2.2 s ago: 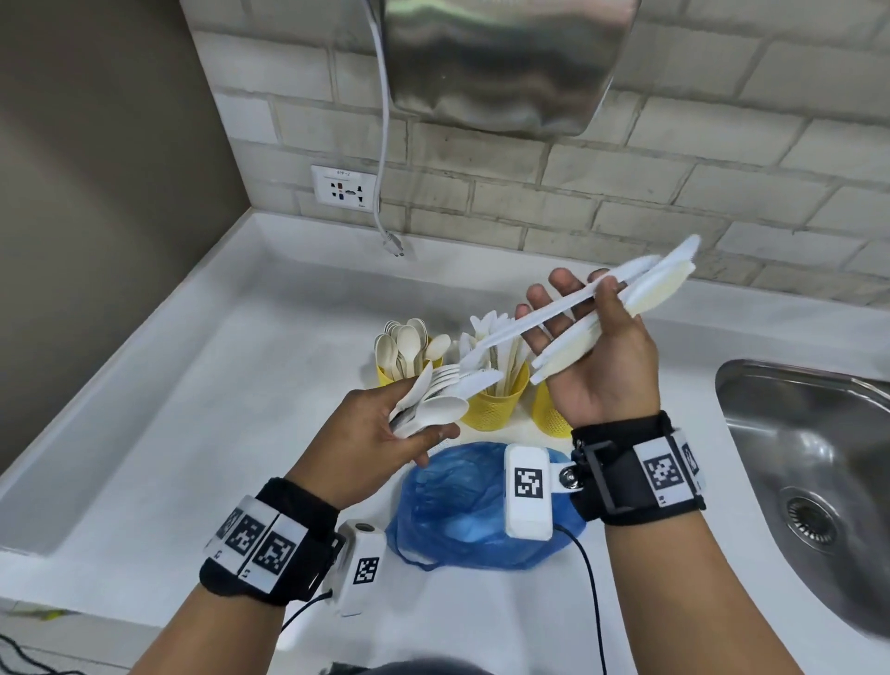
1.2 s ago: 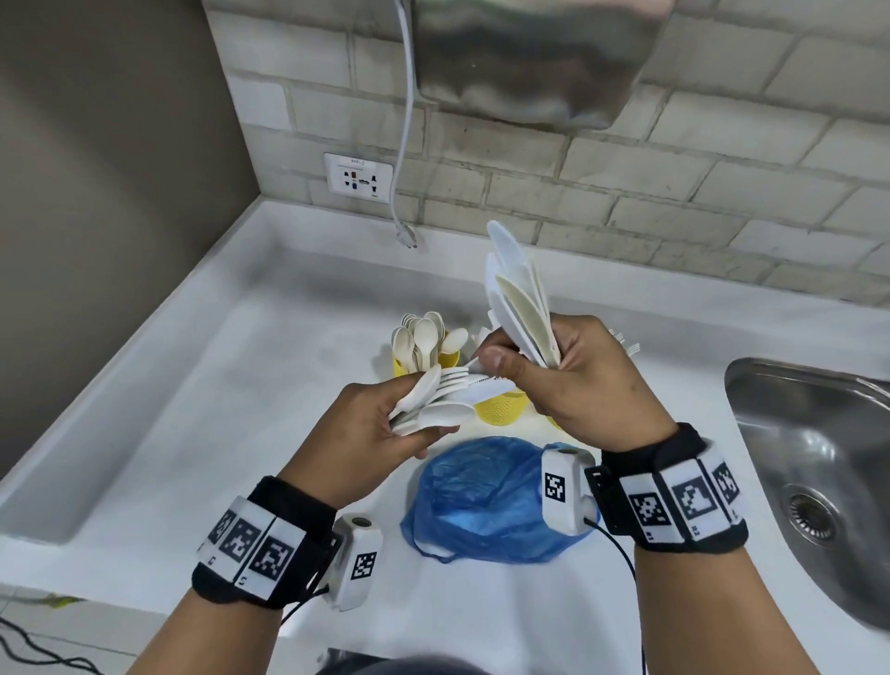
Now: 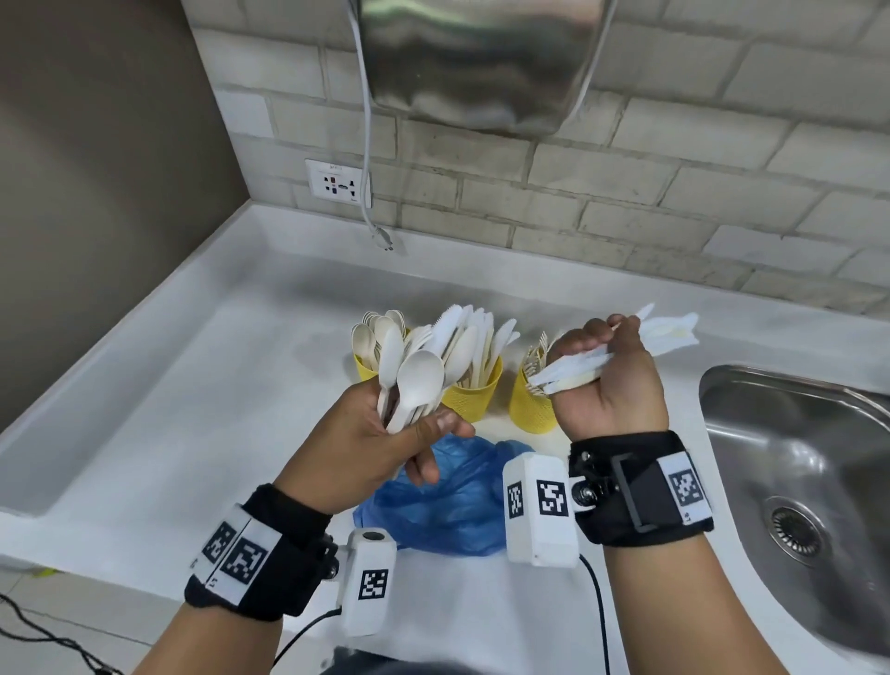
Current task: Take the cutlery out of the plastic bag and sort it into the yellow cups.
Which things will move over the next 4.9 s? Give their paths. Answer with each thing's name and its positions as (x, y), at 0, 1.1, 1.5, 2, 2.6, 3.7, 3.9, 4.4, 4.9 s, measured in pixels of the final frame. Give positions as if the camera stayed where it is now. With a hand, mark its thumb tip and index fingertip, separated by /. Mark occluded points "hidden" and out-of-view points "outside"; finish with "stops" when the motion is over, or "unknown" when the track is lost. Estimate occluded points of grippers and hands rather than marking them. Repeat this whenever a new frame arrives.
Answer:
bunch of white plastic knives: (615, 351) (599, 313) (637, 339) (643, 353) (643, 349) (617, 312) (670, 285) (700, 288) (717, 339)
bunch of white plastic spoons: (410, 387) (466, 396) (471, 382) (498, 371) (505, 361) (520, 375) (532, 381) stops
left hand: (445, 415)/(449, 423) (502, 436)/(481, 423) (513, 414)/(505, 419) (541, 405)/(520, 401) (531, 376)/(540, 396) (544, 391)/(543, 389) (547, 397)/(548, 398) (539, 401)/(547, 390) (555, 405)/(551, 403)
right hand: (625, 310)/(614, 324) (554, 343)/(555, 347) (587, 344)/(580, 342) (587, 347)/(571, 360) (611, 329)/(595, 347) (579, 347)/(585, 350) (608, 322)/(614, 328) (640, 303)/(643, 331) (694, 305)/(692, 315)

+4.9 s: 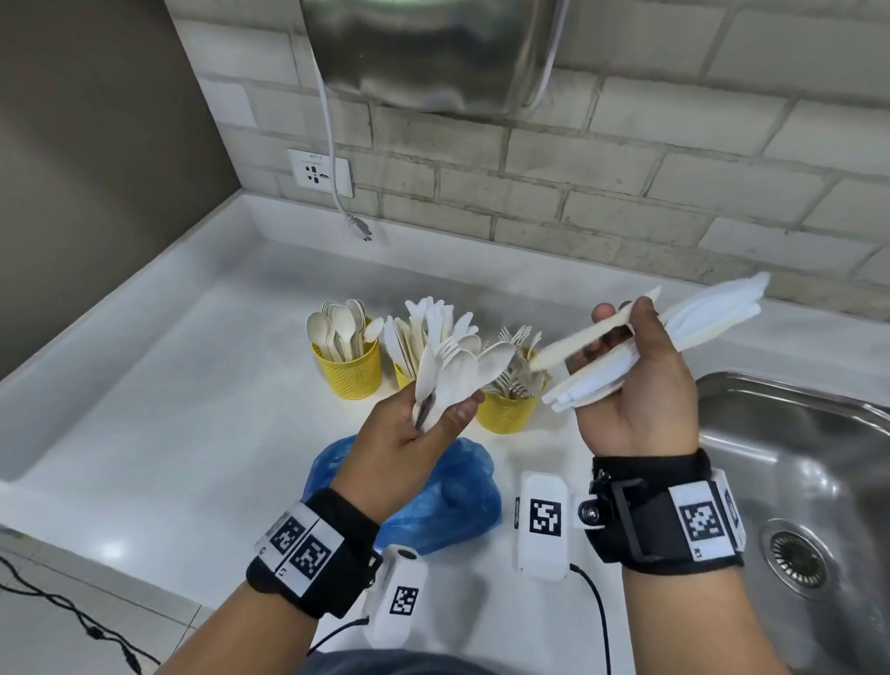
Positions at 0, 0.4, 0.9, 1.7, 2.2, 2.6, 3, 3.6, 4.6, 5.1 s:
bunch of white plastic knives: (654, 338) (606, 342) (518, 348) (507, 374) (589, 339) (514, 289) (416, 314) (421, 326) hidden hidden
bunch of white plastic spoons: (448, 381) (442, 369) (408, 382) (391, 382) (362, 360) (349, 346) (353, 341) (356, 344) (361, 340) (369, 344)
left hand: (470, 402)/(476, 400) (464, 387)/(456, 427) (443, 374)/(466, 375) (426, 375)/(442, 357) (394, 354)/(409, 366) (381, 346)/(375, 393) (386, 345)/(376, 397) (390, 351)/(380, 395) (394, 350)/(389, 387) (409, 360)/(403, 389)
right hand: (633, 300)/(626, 311) (581, 305)/(566, 312) (438, 354)/(459, 374) (457, 369)/(453, 390) (536, 328)/(522, 342) (476, 298)/(484, 332) (401, 323)/(419, 337) (403, 340)/(420, 349) (392, 326)/(404, 288) (434, 295)/(420, 273)

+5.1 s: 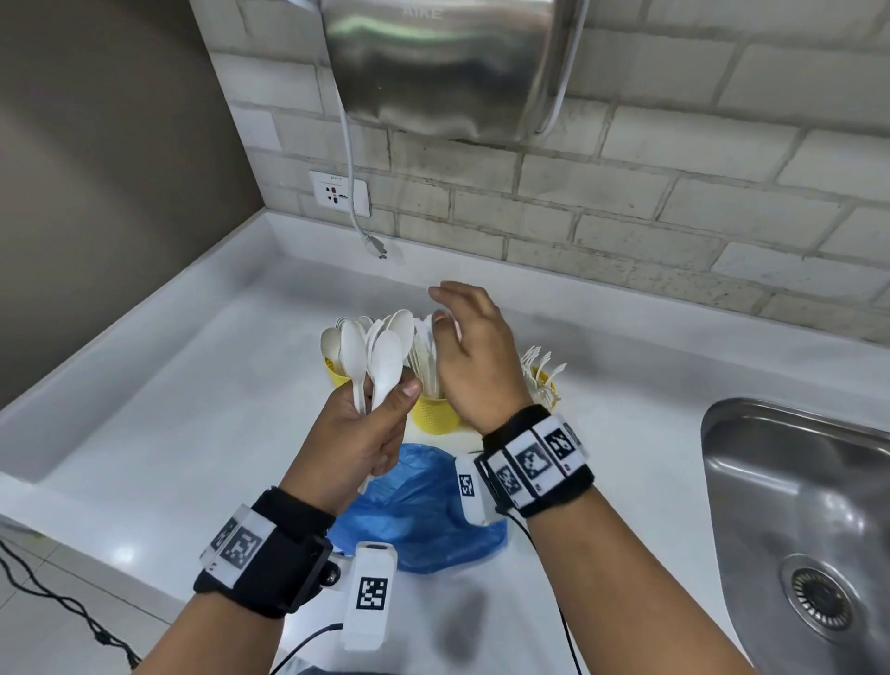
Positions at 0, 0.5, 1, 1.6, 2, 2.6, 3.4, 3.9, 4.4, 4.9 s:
bunch of white plastic spoons: (378, 362) (419, 387) (437, 404) (438, 403) (432, 386) (424, 386) (495, 376) (539, 370) (487, 371) (510, 372)
left hand: (416, 378)/(410, 406) (448, 407)/(445, 421) (462, 421)/(458, 380) (467, 433)/(452, 450) (451, 401)/(463, 426) (448, 405)/(463, 411) (455, 373)/(461, 389) (453, 381)/(434, 397) (444, 388)/(450, 403) (456, 381)/(460, 402)
right hand: (443, 315)/(431, 293) (464, 369)/(461, 340) (478, 378)/(483, 370) (462, 381)/(460, 370) (503, 353)/(495, 360) (570, 329)/(551, 341) (489, 360)/(468, 365) (539, 349)/(527, 347) (458, 370)/(455, 379) (504, 348)/(473, 386)

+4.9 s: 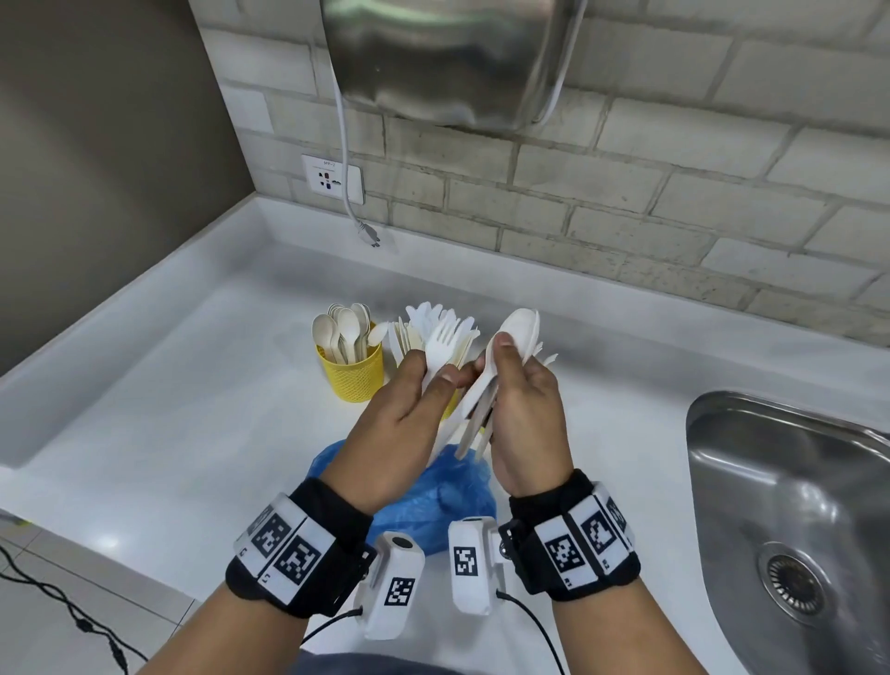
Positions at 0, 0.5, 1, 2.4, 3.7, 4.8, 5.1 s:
bunch of white plastic spoons: (503, 359) (538, 353) (504, 340) (447, 338) (399, 314) hidden hidden
white plastic fork: (442, 351) (447, 359) (471, 394) (558, 362) (534, 369) (531, 380) (530, 381)
left hand: (450, 367)/(454, 388) (475, 380)/(455, 395) (464, 405)/(461, 433) (447, 371)/(443, 345) (406, 335)/(409, 338) (375, 333)/(360, 285) (380, 339)/(378, 300)
right hand: (499, 336)/(467, 372) (517, 326)/(507, 358) (484, 330)/(457, 354) (593, 309)/(583, 311) (512, 333)/(505, 350) (531, 343)/(506, 364) (529, 344)/(503, 366)

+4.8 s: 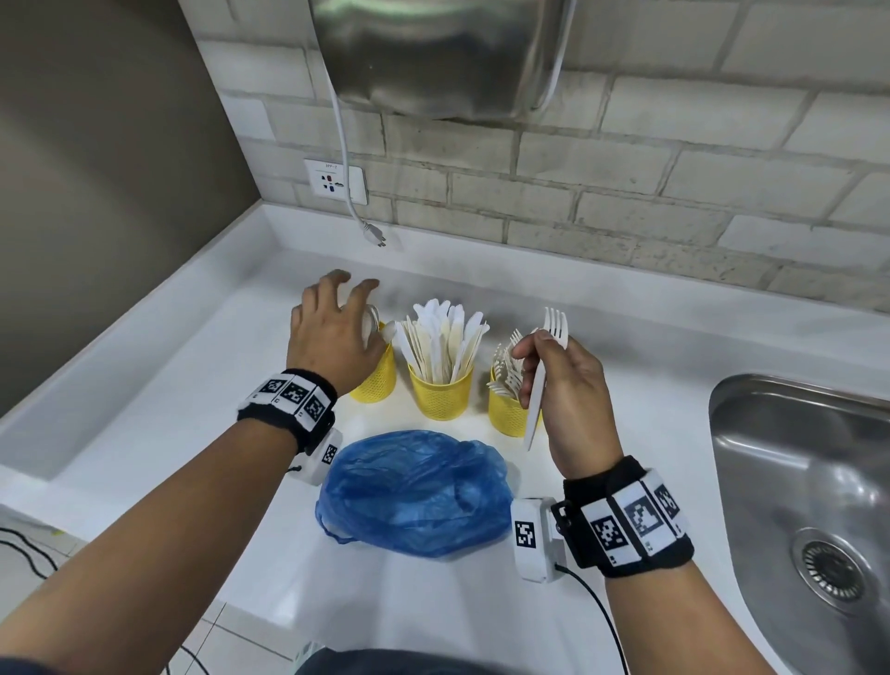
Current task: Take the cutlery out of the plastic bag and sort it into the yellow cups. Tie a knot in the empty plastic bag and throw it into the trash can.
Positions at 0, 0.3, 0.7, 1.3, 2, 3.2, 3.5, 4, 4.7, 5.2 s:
white plastic fork: (542, 373) (541, 375) (541, 375) (584, 349) hidden hidden hidden hidden hidden hidden
blue plastic bag: (414, 493) (414, 493) (414, 493) (414, 493) (414, 493) (414, 493) (414, 493) (414, 493) (391, 528) (388, 531)
left hand: (384, 333)/(367, 286) (389, 339)/(386, 300) (381, 320)/(382, 311) (392, 343)/(391, 320) (428, 388)/(438, 384) (363, 374)/(367, 357) (361, 363)/(368, 360) (360, 365)/(362, 356) (398, 449)/(405, 455) (401, 400)/(419, 386)
right hand: (540, 335)/(516, 359) (539, 337)/(513, 360) (539, 337)/(513, 358) (608, 329)/(592, 315) (565, 330)/(564, 316) (495, 422)/(553, 334) (504, 407)/(559, 338) (499, 410)/(558, 341) (403, 475)/(415, 368) (452, 448)/(443, 427)

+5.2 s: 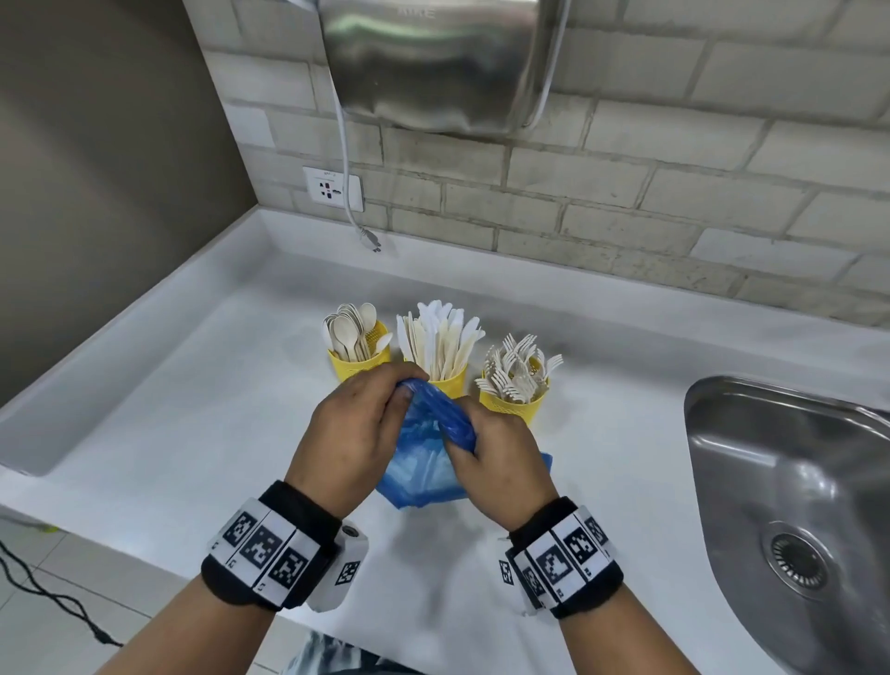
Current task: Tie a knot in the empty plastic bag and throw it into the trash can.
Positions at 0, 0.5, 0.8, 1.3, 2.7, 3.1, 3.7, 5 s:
blue plastic bag: (428, 445) (430, 434) (446, 481) (406, 466) (404, 465) (393, 441) (262, 442) (132, 425)
left hand: (404, 387)/(420, 375) (380, 404)/(394, 394) (414, 450)/(410, 387) (389, 406)/(386, 383) (402, 441)/(441, 429) (337, 419)/(355, 399) (301, 421)/(323, 431) (251, 389)/(280, 388)
right hand: (449, 435)/(440, 417) (451, 433)/(467, 389) (487, 415)/(471, 403) (394, 464)/(426, 401) (398, 463)/(426, 346) (484, 440)/(461, 397) (397, 453)/(403, 433) (327, 391)/(329, 398)

